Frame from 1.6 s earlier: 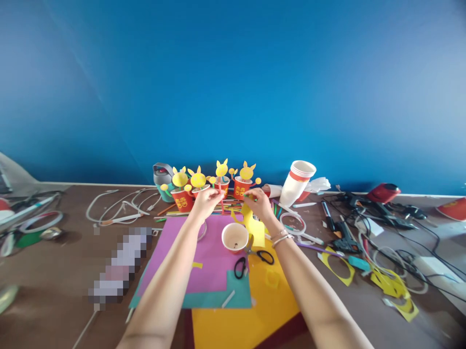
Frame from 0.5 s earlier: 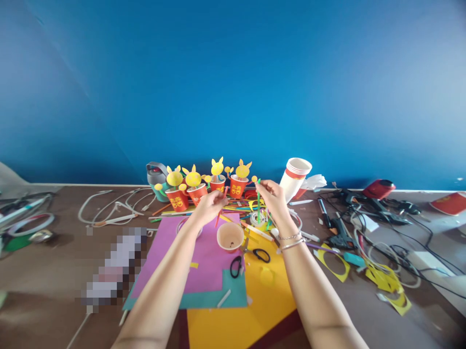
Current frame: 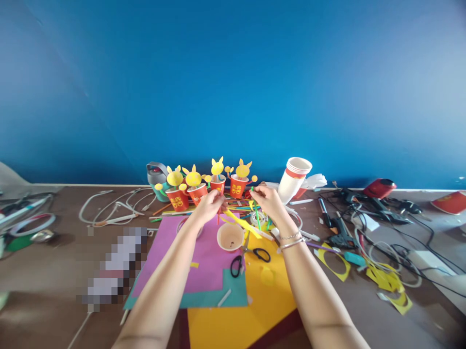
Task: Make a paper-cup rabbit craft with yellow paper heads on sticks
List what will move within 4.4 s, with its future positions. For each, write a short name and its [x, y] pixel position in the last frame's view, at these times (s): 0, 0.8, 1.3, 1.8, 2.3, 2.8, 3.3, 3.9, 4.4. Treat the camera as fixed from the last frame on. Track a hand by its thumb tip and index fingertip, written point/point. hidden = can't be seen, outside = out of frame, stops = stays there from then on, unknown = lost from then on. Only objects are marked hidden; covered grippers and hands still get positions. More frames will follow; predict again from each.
bunch of pink, yellow and white straws: [220, 208] [211, 216] [212, 219] [219, 208] [204, 191] [202, 185] [204, 187] [216, 194] [217, 194]
left hand: [227, 196]/[223, 200] [220, 205]/[217, 209] [211, 207]/[213, 209] [227, 201]/[233, 198] [206, 191]/[210, 187] [209, 185]/[209, 188] [212, 184]/[212, 185] [222, 187]/[221, 188] [222, 184]/[222, 184]
right hand: [250, 191]/[253, 197] [243, 212]/[237, 208] [242, 209]/[238, 208] [238, 199]/[235, 200] [230, 211]/[226, 212] [232, 209]/[232, 211] [253, 197]/[246, 197] [251, 186]/[254, 184] [225, 209]/[232, 204]

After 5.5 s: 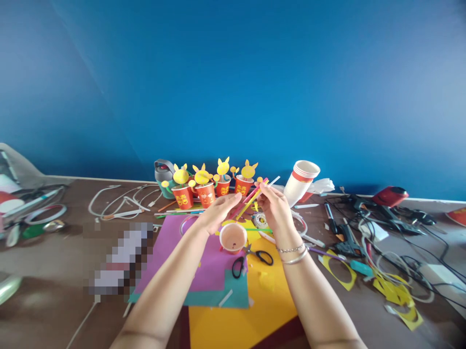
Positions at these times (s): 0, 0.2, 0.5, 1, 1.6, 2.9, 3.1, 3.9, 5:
bunch of pink, yellow and white straws: [250, 201] [248, 202] [247, 204] [247, 204] [249, 211] [248, 213] [248, 213] [247, 218] [244, 223]
left hand: [245, 194]/[251, 202] [251, 204]/[246, 206] [253, 207]/[250, 207] [251, 209]/[248, 208] [256, 215]/[257, 213] [256, 213]/[258, 215] [256, 212]/[255, 215] [256, 215]/[257, 220] [254, 217]/[253, 219]
right hand: [260, 183]/[256, 184] [257, 185]/[253, 187] [252, 187]/[251, 194] [265, 182]/[258, 186] [258, 185]/[256, 194] [250, 191]/[248, 200] [255, 186]/[252, 195] [257, 187]/[254, 196] [243, 201]/[252, 213]

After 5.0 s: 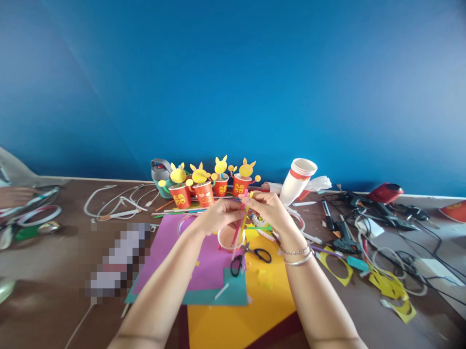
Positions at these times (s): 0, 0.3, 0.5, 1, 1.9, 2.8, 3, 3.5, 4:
bunch of pink, yellow and white straws: [242, 222] [241, 222] [241, 222] [241, 222] [242, 206] [238, 215] [238, 215] [238, 212] [233, 207]
left hand: [252, 216]/[251, 217] [252, 217]/[251, 219] [251, 216]/[247, 221] [250, 217]/[247, 223] [254, 199]/[248, 214] [257, 204]/[255, 212] [254, 203]/[253, 208] [250, 201]/[250, 206] [245, 196]/[246, 201]
right hand: [241, 199]/[250, 211] [241, 199]/[247, 212] [242, 198]/[252, 211] [242, 198]/[244, 208] [250, 188]/[244, 187] [251, 190]/[241, 192] [260, 189]/[252, 189] [275, 217]/[271, 222] [257, 211]/[255, 210]

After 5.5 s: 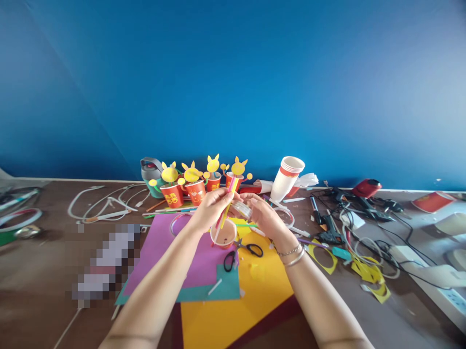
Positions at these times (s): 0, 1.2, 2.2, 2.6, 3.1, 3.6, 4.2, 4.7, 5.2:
bunch of pink, yellow and white straws: [225, 207] [209, 194] [227, 207] [229, 209] stops
red paper cup with white inside: [224, 233] [231, 215] hidden hidden hidden hidden hidden hidden hidden
roll of clear tape: [242, 209] [226, 189] [243, 205] stops
left hand: [239, 193]/[242, 198] [213, 179]/[218, 178] [237, 191]/[240, 194] [241, 200]/[241, 202] [238, 193]/[241, 197] [241, 200]/[243, 203] [242, 201]/[243, 203] [238, 198]/[239, 202] [238, 198]/[239, 202]
right hand: [250, 200]/[242, 199] [227, 229]/[230, 206] [248, 210]/[242, 208] [243, 209]/[240, 212] [246, 209]/[242, 209] [245, 209]/[241, 210] stops

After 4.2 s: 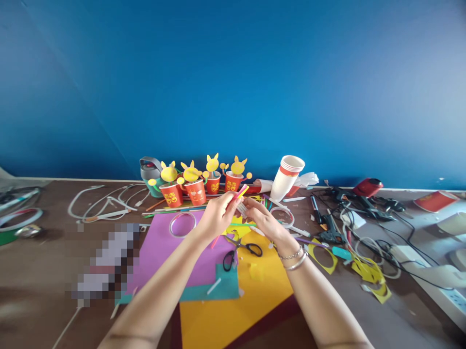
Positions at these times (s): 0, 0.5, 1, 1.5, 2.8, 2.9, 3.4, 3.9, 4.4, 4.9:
left hand: [240, 201]/[242, 202] [237, 197]/[238, 201] [237, 198]/[237, 202] [239, 201]/[240, 203] [238, 199]/[237, 204] [238, 199]/[238, 204] [238, 199]/[239, 203] [238, 200]/[239, 203] [232, 194]/[234, 196] [238, 199]/[235, 201]
right hand: [246, 213]/[239, 210] [245, 210]/[237, 208] [244, 212]/[237, 210] [246, 212]/[241, 213] [243, 212]/[235, 210] [243, 213]/[236, 212] [245, 215]/[236, 213] [240, 213]/[232, 209] [239, 210]/[233, 206] [238, 208]/[239, 209]

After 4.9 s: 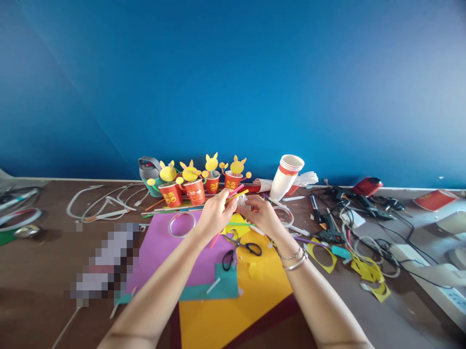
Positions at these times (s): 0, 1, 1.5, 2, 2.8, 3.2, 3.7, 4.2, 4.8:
left hand: [237, 198]/[234, 200] [233, 195]/[231, 198] [234, 197]/[231, 200] [235, 202]/[234, 204] [240, 197]/[236, 206] [248, 206]/[246, 207] [250, 211]/[248, 214] [252, 212]/[251, 216] [252, 212]/[252, 216]
right hand: [237, 207]/[238, 209] [240, 205]/[242, 206] [244, 206]/[246, 206] [240, 215]/[240, 201] [250, 200]/[246, 203] [250, 202]/[248, 210] [249, 202]/[255, 216] [249, 202]/[255, 216] [249, 202]/[250, 209]

